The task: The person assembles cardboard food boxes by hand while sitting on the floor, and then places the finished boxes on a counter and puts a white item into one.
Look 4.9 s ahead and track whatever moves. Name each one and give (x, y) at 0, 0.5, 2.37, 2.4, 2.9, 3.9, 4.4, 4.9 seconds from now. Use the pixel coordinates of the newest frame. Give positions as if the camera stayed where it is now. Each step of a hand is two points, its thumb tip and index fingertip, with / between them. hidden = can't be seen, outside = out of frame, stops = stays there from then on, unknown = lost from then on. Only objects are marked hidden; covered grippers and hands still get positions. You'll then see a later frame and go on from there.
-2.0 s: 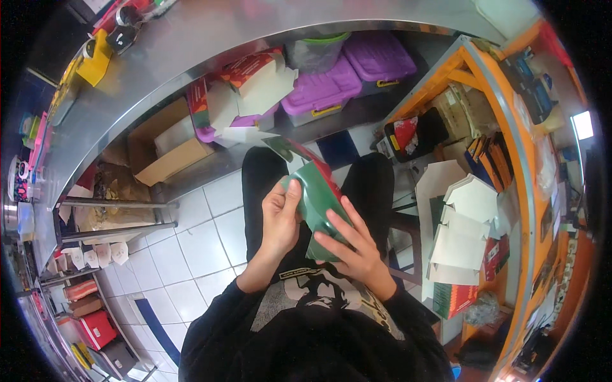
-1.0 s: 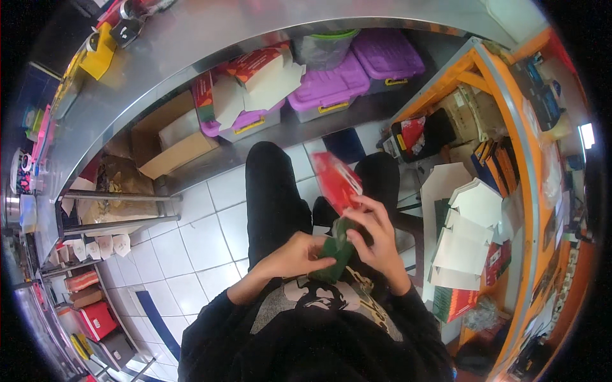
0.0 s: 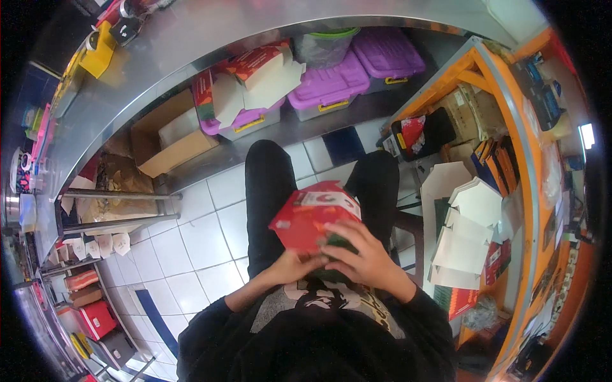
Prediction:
red and green cardboard food box: (318, 220) (341, 190) (320, 168) (318, 166) (310, 168) (301, 186) (306, 186) (307, 180)
left hand: (324, 265)/(329, 248) (309, 227)/(325, 207) (311, 192)/(312, 176) (311, 192)/(311, 175) (314, 201)/(308, 181) (329, 212)/(331, 195) (336, 224)/(336, 204) (348, 222)/(348, 206)
right hand: (333, 271)/(329, 254) (354, 231)/(367, 201) (324, 233)/(333, 213) (325, 231)/(332, 211) (341, 219)/(340, 208) (343, 220)/(341, 208) (341, 217)/(358, 180) (355, 215)/(361, 192)

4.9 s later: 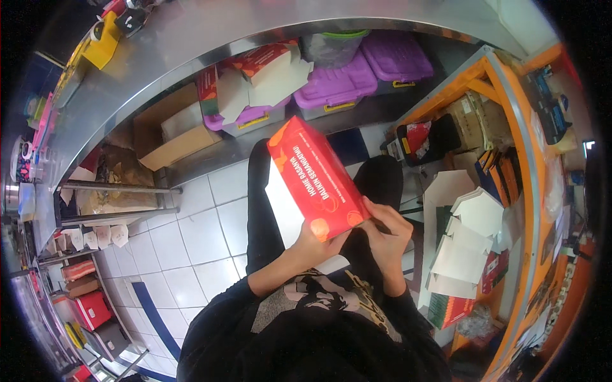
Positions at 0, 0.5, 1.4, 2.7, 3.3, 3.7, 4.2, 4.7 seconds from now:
red and green cardboard food box: (312, 183) (334, 192) (284, 131) (225, 107) (234, 106) (226, 96) stops
red and green cardboard food box: (464, 244) (464, 244) (464, 244) (467, 254) (470, 257) (466, 256) (493, 264) (347, 204)
left hand: (351, 228)/(352, 212) (320, 201)/(294, 157) (230, 130)/(239, 122) (188, 111)/(200, 106) (199, 106)/(200, 108) (233, 147)/(233, 142) (310, 166)/(309, 152) (308, 179)/(319, 172)
right hand: (358, 221)/(366, 198) (384, 218)/(384, 177) (387, 162)/(424, 122) (460, 286)/(470, 307) (460, 289)/(463, 301) (465, 288)/(478, 299) (510, 301)/(518, 296) (344, 252)/(332, 240)

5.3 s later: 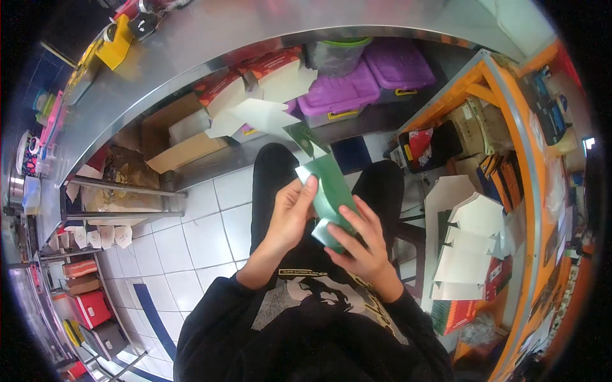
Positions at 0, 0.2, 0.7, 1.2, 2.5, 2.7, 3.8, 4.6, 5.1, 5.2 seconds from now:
red and green cardboard food box: (311, 172) (314, 181) (332, 188) (318, 231) (341, 187) (324, 210) (327, 181) (304, 180) (294, 199) (304, 191)
left hand: (308, 179)/(326, 181) (304, 183)/(323, 181) (337, 227)/(340, 217) (338, 282)/(341, 272) (330, 245)/(342, 231) (327, 251)/(337, 242) (319, 203)/(318, 186) (313, 214)/(310, 193) (327, 229)/(334, 217) (331, 238)/(340, 225)
right hand: (332, 242)/(334, 224) (333, 243)/(328, 228) (353, 229)/(360, 195) (342, 266)/(340, 256) (403, 175)/(412, 163) (356, 226)/(361, 203) (324, 242)/(334, 216) (344, 231)/(340, 218) (341, 229)/(351, 211) (345, 218)/(364, 188)

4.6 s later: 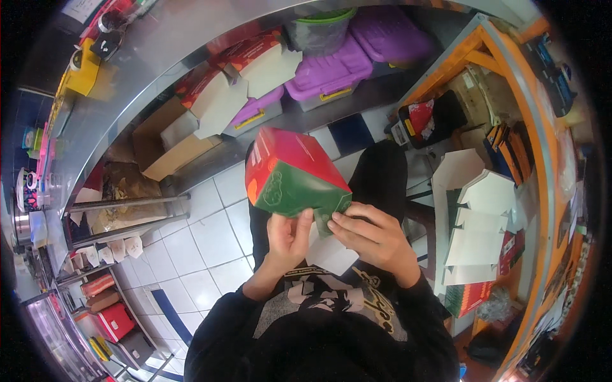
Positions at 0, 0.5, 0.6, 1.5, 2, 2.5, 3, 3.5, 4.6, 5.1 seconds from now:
red and green cardboard food box: (295, 180) (286, 201) (296, 191) (328, 162) (318, 199) (236, 85) (217, 99) stops
left hand: (308, 216)/(302, 195) (326, 229)/(332, 216) (332, 236)/(340, 222) (334, 226)/(307, 187) (281, 182)/(273, 150) (183, 88)/(197, 85) (270, 203)/(275, 189) (293, 360)/(300, 359) outside outside
right hand: (343, 233)/(336, 221) (337, 234)/(345, 217) (340, 223)/(359, 189) (385, 207)/(382, 171) (362, 202)/(355, 173) (405, 162)/(413, 141) (377, 280)/(371, 261) outside (479, 347)/(488, 349) outside

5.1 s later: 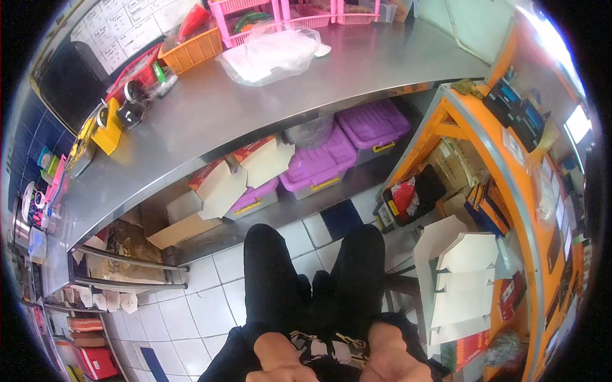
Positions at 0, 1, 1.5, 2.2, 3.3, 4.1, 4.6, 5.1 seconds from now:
red and green cardboard food box: (464, 286) (464, 286) (455, 282) (332, 268) (287, 269) (309, 294) (318, 305) (327, 261)
left hand: outside outside (278, 296)/(277, 285) (309, 289)/(331, 272) (271, 276)/(283, 270) (320, 348)/(327, 337) (309, 320)/(310, 299) (274, 323)/(299, 287)
right hand: outside (459, 307)/(479, 302) (475, 296)/(495, 296) (329, 331)/(329, 317) (300, 317)/(294, 301) (322, 324)/(317, 313) (318, 347)/(311, 317) (381, 268)/(381, 247)

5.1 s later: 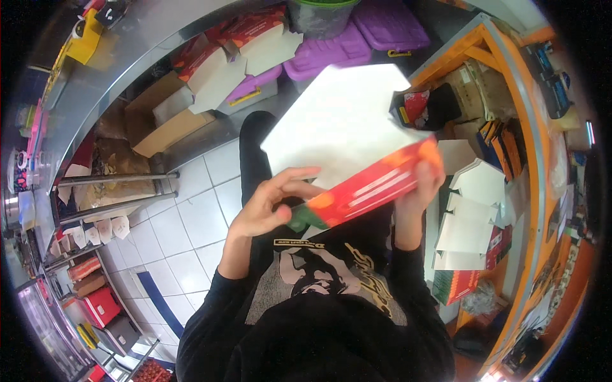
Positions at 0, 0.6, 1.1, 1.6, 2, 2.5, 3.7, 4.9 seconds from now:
red and green cardboard food box: (349, 148) (331, 175) (334, 200) (341, 175) (297, 152) (301, 158) (318, 163) (216, 71)
left hand: (292, 221)/(318, 177) (340, 220)/(343, 208) (341, 207)/(346, 215) (323, 180)/(326, 167) (273, 147)/(270, 130) (313, 178)/(299, 146) (275, 146)/(257, 117) (206, 26)/(214, 26)
right hand: (417, 164)/(416, 140) (354, 200)/(355, 182) (355, 191)/(364, 182) (344, 191)/(349, 166) (325, 214)/(337, 201) (338, 203)/(335, 186) (367, 186)/(357, 148) (463, 255)/(472, 278)

